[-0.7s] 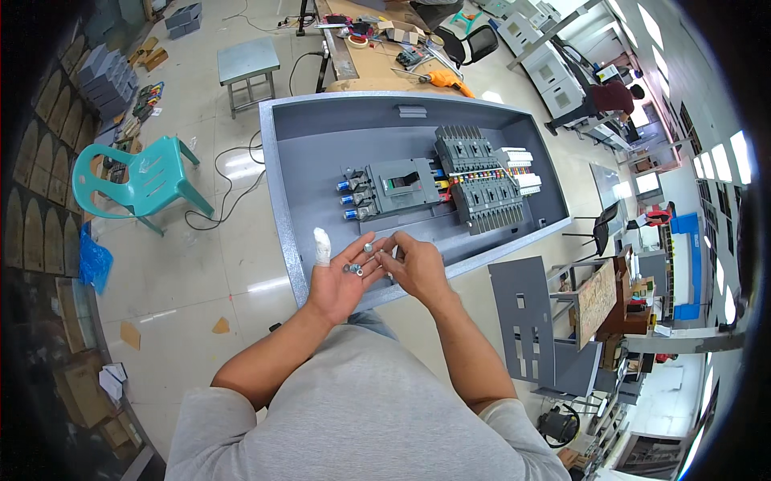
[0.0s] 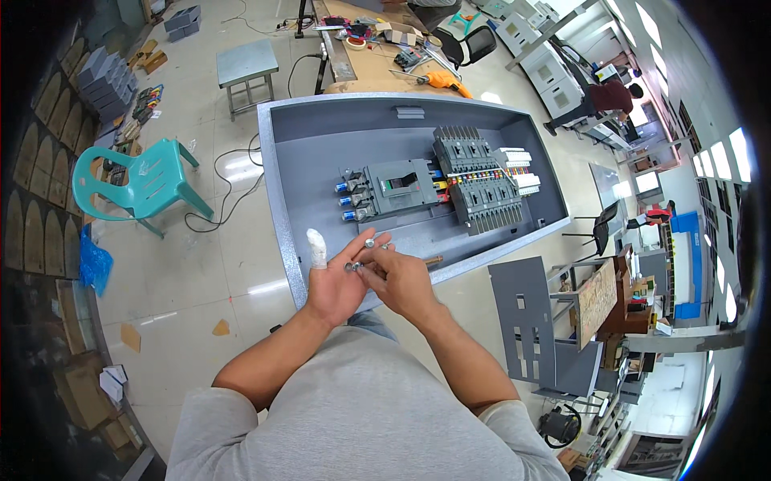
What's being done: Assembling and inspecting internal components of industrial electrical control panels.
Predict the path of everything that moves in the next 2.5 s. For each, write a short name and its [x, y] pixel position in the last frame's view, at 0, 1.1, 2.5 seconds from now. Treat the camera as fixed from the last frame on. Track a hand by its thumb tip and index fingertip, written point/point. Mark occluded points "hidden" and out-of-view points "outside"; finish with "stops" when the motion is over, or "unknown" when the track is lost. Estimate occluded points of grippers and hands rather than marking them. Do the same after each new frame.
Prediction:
handful of small silver bolts and nuts: [357, 262] [360, 261] [372, 251]
right hand: [363, 270]/[367, 263] [380, 264]/[382, 260] [357, 272]/[360, 266]

